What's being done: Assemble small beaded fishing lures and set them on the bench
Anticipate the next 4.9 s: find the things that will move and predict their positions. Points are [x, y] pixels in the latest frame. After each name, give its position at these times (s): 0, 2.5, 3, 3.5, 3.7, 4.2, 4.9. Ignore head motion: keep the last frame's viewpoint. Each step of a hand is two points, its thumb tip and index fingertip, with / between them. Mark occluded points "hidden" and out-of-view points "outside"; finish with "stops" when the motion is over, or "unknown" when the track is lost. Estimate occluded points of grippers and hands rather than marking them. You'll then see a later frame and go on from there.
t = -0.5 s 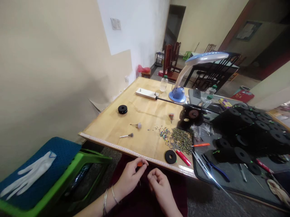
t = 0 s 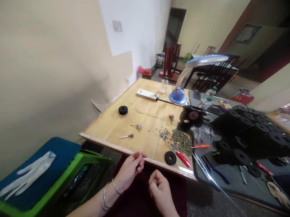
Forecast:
orange-tufted fishing lure: [137, 156] [148, 142] stops
dark gray tufted lure with white stem: [129, 136] [131, 135] [138, 171] [143, 176] [144, 175] [144, 173] [140, 170]
left hand: [144, 154]/[145, 157] [127, 136]/[133, 135] [143, 170]/[140, 173] [148, 176]/[144, 179] [148, 176]/[145, 180] [148, 175]/[145, 179] [148, 171]/[144, 176]

